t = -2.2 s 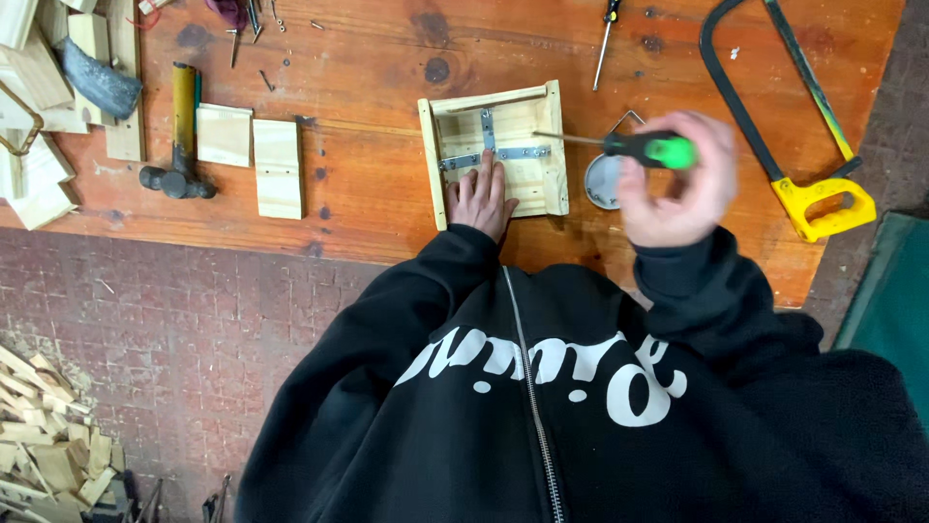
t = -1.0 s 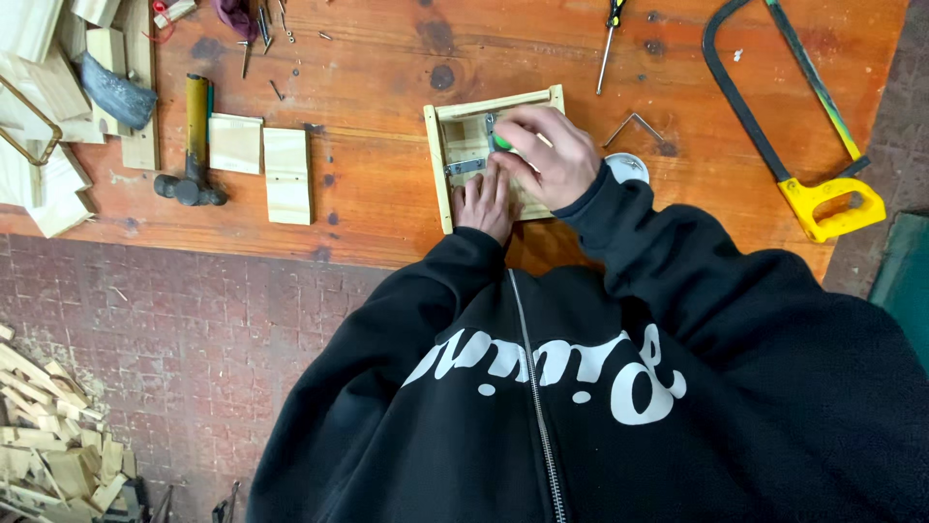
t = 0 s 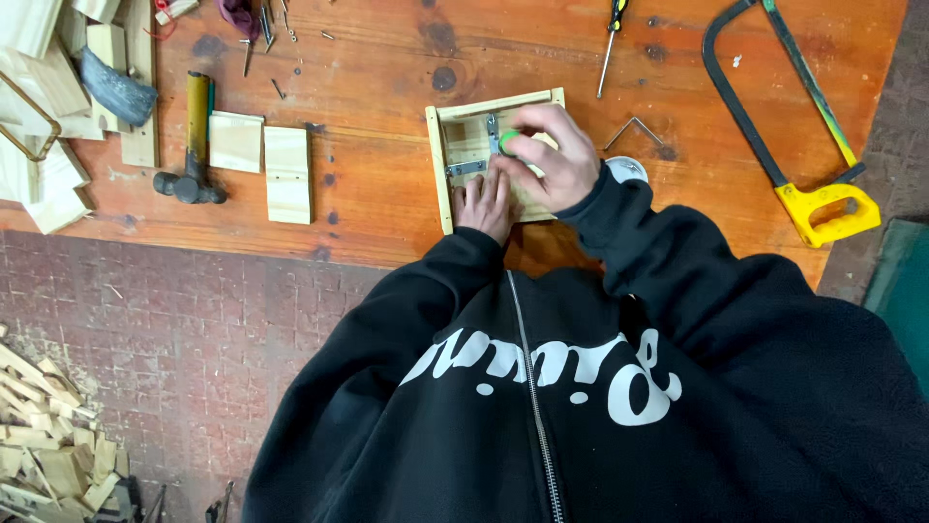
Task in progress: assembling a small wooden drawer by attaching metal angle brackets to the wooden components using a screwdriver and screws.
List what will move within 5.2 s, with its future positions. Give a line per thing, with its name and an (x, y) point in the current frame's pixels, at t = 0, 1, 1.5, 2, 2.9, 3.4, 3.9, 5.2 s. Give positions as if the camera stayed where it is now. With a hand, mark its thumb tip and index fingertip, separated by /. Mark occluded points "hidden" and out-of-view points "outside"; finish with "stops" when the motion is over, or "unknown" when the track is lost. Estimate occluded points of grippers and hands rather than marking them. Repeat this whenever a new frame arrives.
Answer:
right hand: (496, 155)/(501, 142) (497, 149)/(491, 130) (491, 150)/(483, 129) (503, 154)/(496, 134) (513, 148)/(508, 119) (523, 140)/(518, 119) (496, 149)/(500, 137) (489, 136)/(491, 115)

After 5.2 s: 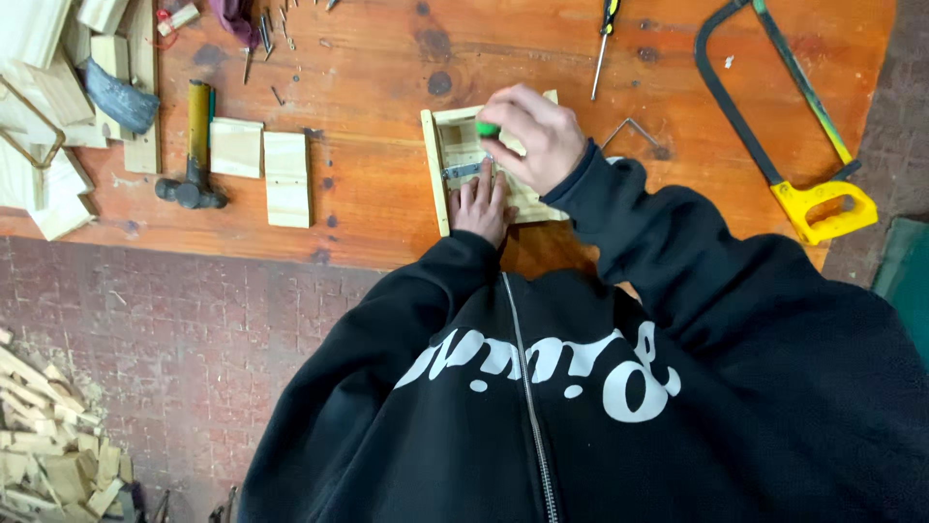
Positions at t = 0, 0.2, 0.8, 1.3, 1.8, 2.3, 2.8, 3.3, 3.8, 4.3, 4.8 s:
green and black screwdriver: (488, 129) (493, 124) (491, 132) (507, 130) (740, 87) (618, 179) (602, 171) (600, 188) stops
right hand: (480, 138)/(481, 117) (497, 130)/(492, 112) (481, 138)/(490, 128) (488, 144)/(498, 125) (725, 107)/(765, 110) (579, 215)/(591, 196) (559, 215)/(567, 216) (628, 173)/(631, 167) (624, 174)/(621, 168) (623, 173)/(628, 172) (625, 179)/(627, 179)

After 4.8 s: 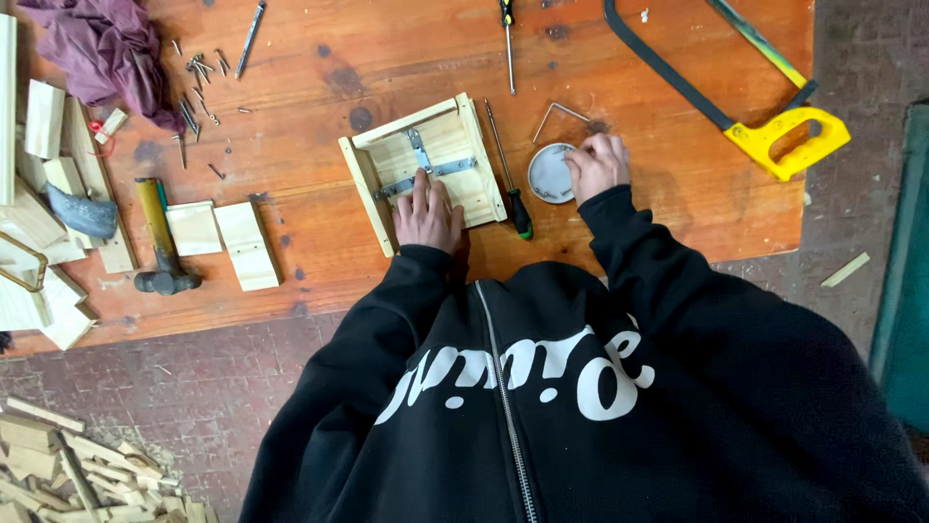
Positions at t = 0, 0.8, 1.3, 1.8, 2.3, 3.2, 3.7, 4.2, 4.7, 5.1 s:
small metal screw: (566, 157) (453, 161) (411, 150) hidden hidden hidden hidden hidden hidden hidden
right hand: (568, 160)/(569, 160) (460, 155)/(460, 155) (425, 148)/(425, 149) (427, 153)/(426, 156) (424, 153)/(426, 152) (418, 150)/(417, 145) (425, 154)/(420, 153) (423, 148)/(428, 147) stops

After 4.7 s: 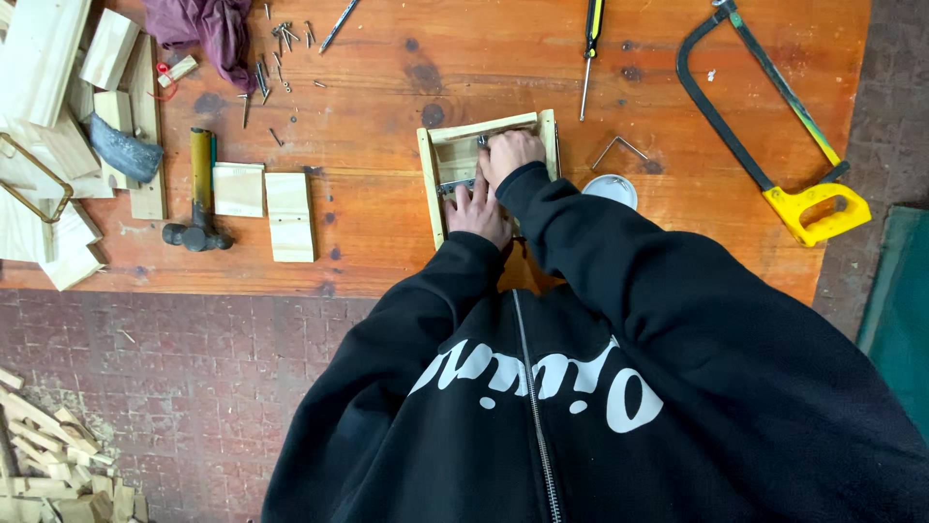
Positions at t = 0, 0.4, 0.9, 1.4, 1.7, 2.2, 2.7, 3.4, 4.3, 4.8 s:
green and black screwdriver: (557, 145) (557, 145) (557, 145) (568, 199) (639, 156) (529, 148) (513, 142) (516, 133) (511, 118) (489, 129)
left hand: (505, 220)/(492, 178) (507, 223)/(494, 190) (500, 220)/(492, 184) (505, 213)/(489, 168) (511, 205)/(486, 163) stops
right hand: (485, 153)/(494, 154) (482, 152)/(492, 153) (570, 159)/(578, 158) (568, 225)/(580, 220) (641, 176)/(654, 153) (523, 157)/(526, 134) (509, 148)/(509, 132) (513, 143)/(513, 123) (505, 112)/(517, 86) (471, 140)/(480, 105)

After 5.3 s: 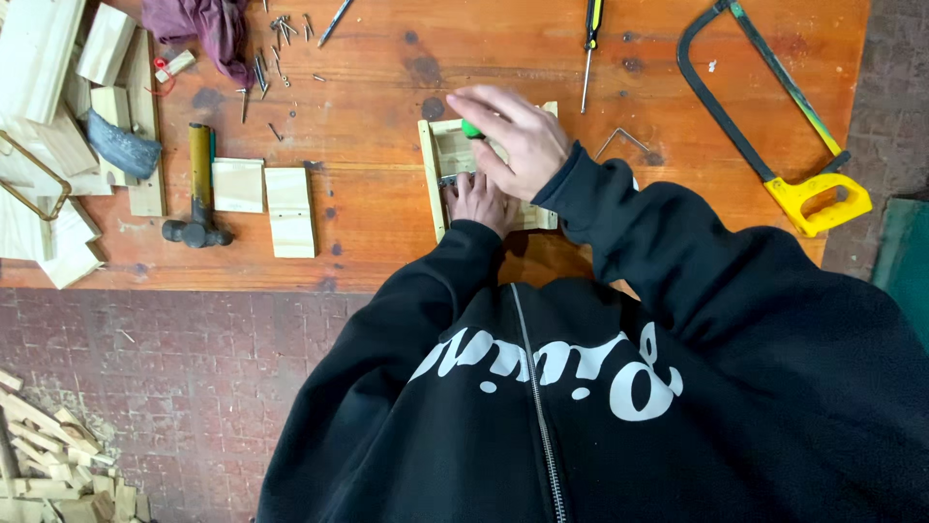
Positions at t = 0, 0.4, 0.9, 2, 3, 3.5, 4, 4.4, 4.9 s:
green and black screwdriver: (473, 129) (496, 121) (511, 118) (508, 118) (511, 139) (516, 126) (514, 136) stops
right hand: (477, 136)/(453, 98) (485, 129)/(496, 108) (503, 119)/(516, 105) (505, 124)/(515, 103) (510, 145)/(502, 126) (522, 131)/(518, 111) (517, 143)/(514, 120) (523, 143)/(502, 132) (528, 139)/(506, 129)

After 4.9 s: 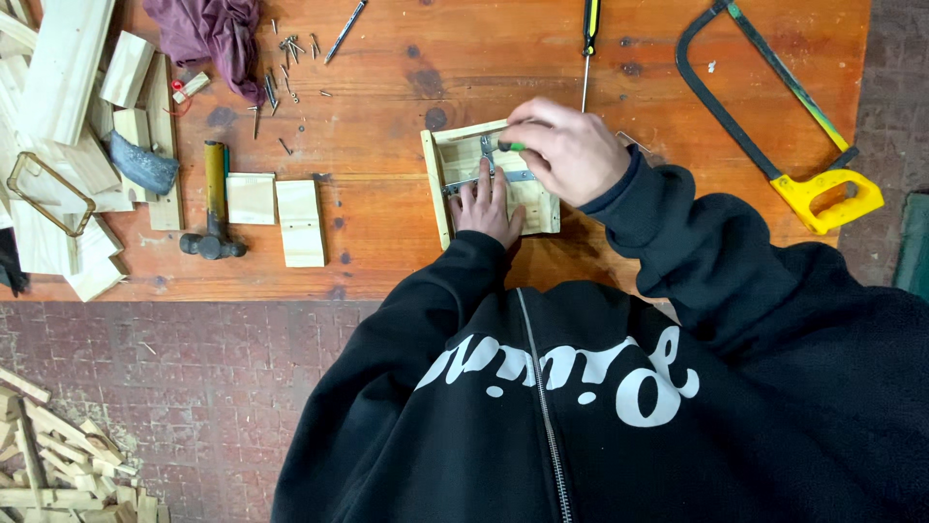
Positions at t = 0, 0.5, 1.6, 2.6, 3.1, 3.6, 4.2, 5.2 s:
green and black screwdriver: (507, 145) (508, 136) (499, 146) (519, 127) (648, 149) (576, 191) (568, 201) (567, 202)
small wooden drawer with metal brackets: (491, 179) (491, 178) (490, 178) (490, 178) (485, 167) (486, 153) (488, 130) (489, 132)
left hand: (523, 209)/(497, 168) (521, 207)/(497, 167) (520, 207)/(497, 168) (535, 224)/(499, 169) (528, 232)/(499, 167) (525, 227)/(501, 157) (522, 209)/(505, 136) (509, 241)/(495, 218)
right hand: (523, 145)/(502, 136) (523, 143)/(509, 120) (519, 140)/(493, 136) (507, 124)/(533, 111) (663, 189)/(692, 187) (572, 228)/(589, 229) (563, 244)/(581, 233) (605, 166)/(609, 164)

